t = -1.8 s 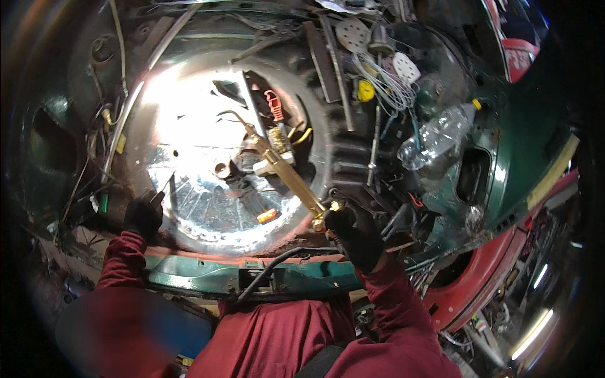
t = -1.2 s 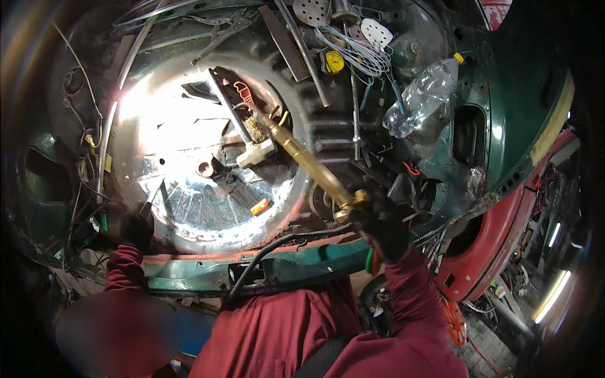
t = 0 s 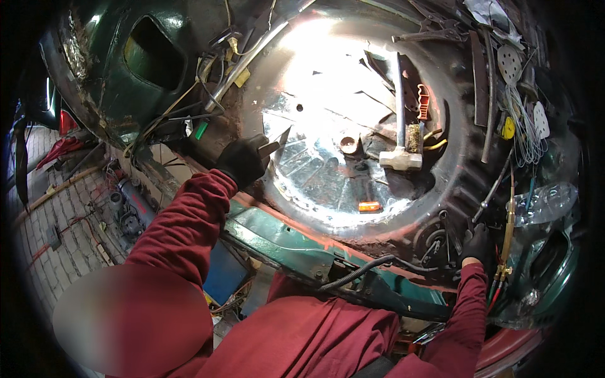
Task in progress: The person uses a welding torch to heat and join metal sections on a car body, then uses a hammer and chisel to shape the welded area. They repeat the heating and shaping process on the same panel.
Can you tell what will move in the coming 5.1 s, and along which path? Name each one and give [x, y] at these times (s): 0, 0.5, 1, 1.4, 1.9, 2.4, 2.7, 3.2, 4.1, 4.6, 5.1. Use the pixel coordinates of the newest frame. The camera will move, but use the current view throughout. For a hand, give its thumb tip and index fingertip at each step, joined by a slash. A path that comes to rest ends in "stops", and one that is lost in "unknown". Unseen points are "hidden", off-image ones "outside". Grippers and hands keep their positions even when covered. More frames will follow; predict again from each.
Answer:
pointed hammer with rebar handle: [268, 149] [270, 140] [265, 150] [270, 150] [272, 144] [292, 207] outside [336, 323] [342, 349] [404, 355] [409, 261]
flat steel chisel: hidden hidden [316, 155] [312, 134] [325, 140] [340, 199] [348, 316] [375, 320] [369, 356] [409, 364] [425, 277]
left hand: [268, 155]/[265, 150] [264, 150]/[268, 139] [267, 153]/[270, 148] [264, 156]/[268, 151] [273, 151]/[271, 146] [290, 229]/[283, 198] outside unknown
right hand: [469, 232]/[477, 227] [479, 240]/[482, 223] [329, 171]/[327, 155] [307, 142]/[307, 140] [317, 147]/[326, 139] [328, 250]/[350, 208] [334, 335]/[359, 301] [366, 339]/[385, 315] [360, 365]/[383, 356] [387, 374]/[413, 360] [415, 308]/[419, 294]

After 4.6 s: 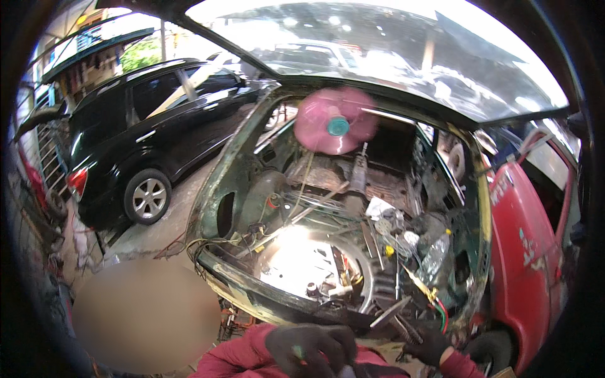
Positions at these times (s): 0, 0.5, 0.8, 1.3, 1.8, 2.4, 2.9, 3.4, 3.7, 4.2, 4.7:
pointed hammer with rebar handle: [397, 319] [361, 282] [323, 270] [299, 258] [274, 234] [281, 250] [302, 260] [332, 249] [314, 278] [289, 276] [292, 276]
flat steel chisel: [408, 327] [373, 285] [331, 272] [306, 263] [305, 286] [298, 256] [295, 265] [278, 266] [273, 269] [296, 268] [298, 270]
left hand: outside/[308, 376] [355, 331]/[360, 336] [313, 275]/[313, 278] [300, 256]/[302, 262] [276, 244]/[272, 246] [292, 249]/[283, 251] [289, 266]/[297, 260] [285, 254]/[285, 261] [276, 269]/[275, 273] [290, 287]/[298, 271] [292, 280]/[294, 275]
right hand: [407, 351]/[412, 330] [380, 301]/[377, 296] [331, 283]/[334, 283] [303, 272]/[307, 273] [302, 289]/[303, 289] [301, 266]/[301, 264] [302, 262]/[295, 265] [327, 252]/[324, 251] [309, 278]/[304, 277] [290, 283]/[285, 277] [305, 265]/[295, 270]

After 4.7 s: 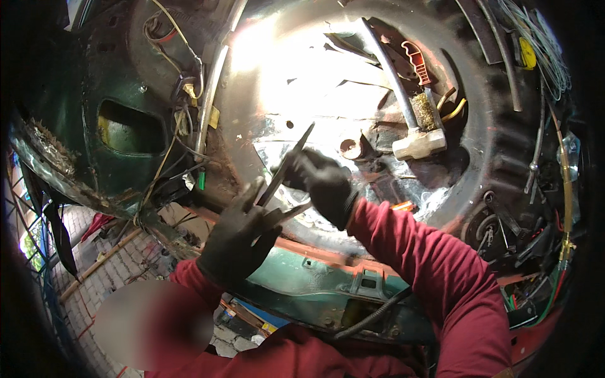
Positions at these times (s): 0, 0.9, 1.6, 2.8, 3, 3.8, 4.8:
pointed hammer with rebar handle: [268, 219] [239, 160] [248, 163] [251, 143] [244, 147] [251, 161] [255, 147]
flat steel chisel: [285, 165] [317, 174] [313, 157] hidden hidden hidden [284, 166]
left hand: [273, 227]/[273, 216] [228, 178]/[224, 170] [250, 169]/[251, 158] [258, 147]/[260, 138] [245, 154]/[247, 145] [253, 166]/[257, 153] [250, 154]/[251, 148]
right hand: [295, 149]/[283, 162] [317, 189]/[319, 173] [310, 165]/[311, 160] [304, 149]/[308, 147] [307, 137]/[313, 137] [303, 146]/[311, 149] [287, 184]/[291, 167]

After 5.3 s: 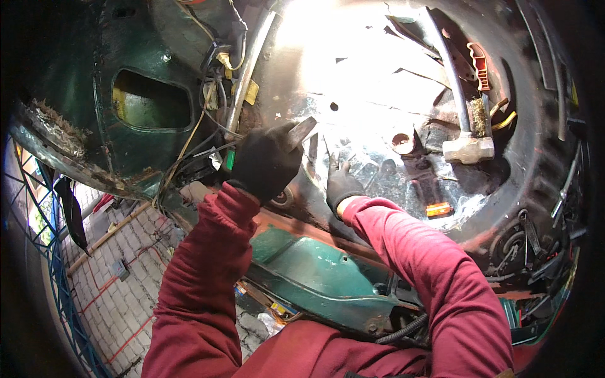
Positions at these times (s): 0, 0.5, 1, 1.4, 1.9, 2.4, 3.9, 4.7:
pointed hammer with rebar handle: [301, 132] [273, 153] [251, 147] [281, 158] [274, 157] [287, 164] [424, 104] [464, 57]
left hand: [297, 141]/[299, 127] [276, 160]/[281, 147] [254, 156]/[254, 139] [281, 170]/[282, 158] [276, 170]/[271, 158] [291, 174]/[286, 162] [425, 155]/[425, 138] [407, 129]/[399, 118]
right hand: [336, 180]/[336, 154] [339, 179]/[344, 165] [340, 181]/[343, 166] [341, 184]/[344, 158] [339, 180]/[352, 166] [333, 182]/[351, 176] [335, 184]/[343, 180] [338, 185]/[344, 180]

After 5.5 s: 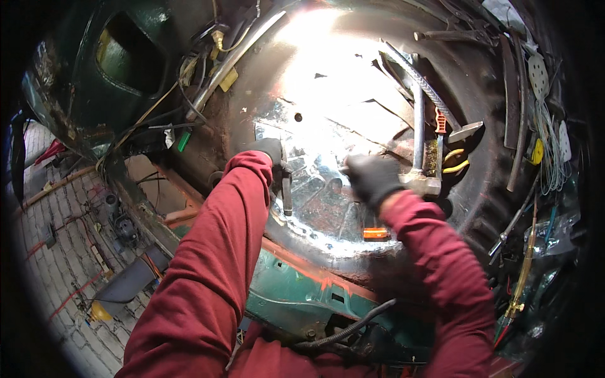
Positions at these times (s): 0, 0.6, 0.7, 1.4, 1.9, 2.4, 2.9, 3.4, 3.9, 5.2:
flat steel chisel: [286, 184] [287, 184] [290, 183] [292, 182] [288, 171] [287, 162] [284, 161] stops
small sledgehammer with steel handle: [421, 184] [413, 186] [414, 186] [358, 202] [294, 207] [284, 197] stops
left hand: [286, 169]/[274, 161] [290, 171]/[273, 164] [291, 171]/[274, 164] [290, 165]/[278, 156] [286, 165]/[273, 156] [288, 168]/[274, 160] [287, 167]/[274, 159] [289, 131]/[282, 124] [347, 135]/[335, 133] [218, 273]/[234, 255]
right hand: [344, 172]/[351, 169] [419, 156]/[410, 150] [421, 157]/[412, 152] [381, 171]/[372, 165] [325, 211]/[331, 204] [313, 202]/[305, 189] [316, 201]/[310, 187] [360, 228]/[357, 209] [418, 311]/[437, 280] [461, 341]/[469, 330]

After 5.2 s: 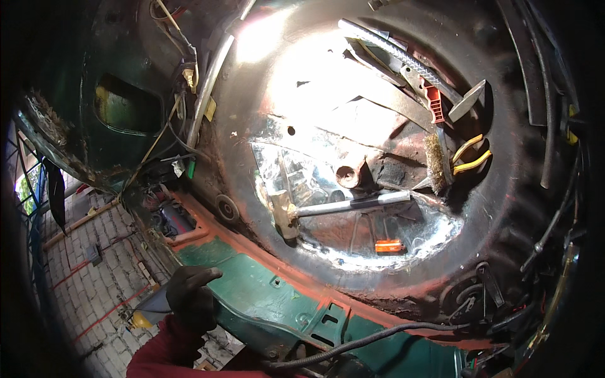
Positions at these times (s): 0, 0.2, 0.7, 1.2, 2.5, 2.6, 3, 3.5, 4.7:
left hand: [203, 290]/[212, 275] [201, 292]/[209, 275] [204, 291]/[210, 278] [208, 289]/[210, 277] [210, 290]/[212, 276] [211, 290]/[212, 276] [214, 289]/[211, 273] [216, 287]/[211, 272] [222, 281]/[217, 268]
right hand: [468, 377]/[482, 363] [467, 375]/[481, 360] [467, 369]/[480, 356] [469, 367]/[481, 355] [466, 367]/[479, 358] [464, 369]/[477, 359] [469, 364]/[483, 353] [471, 364]/[481, 355] [472, 368]/[485, 356]

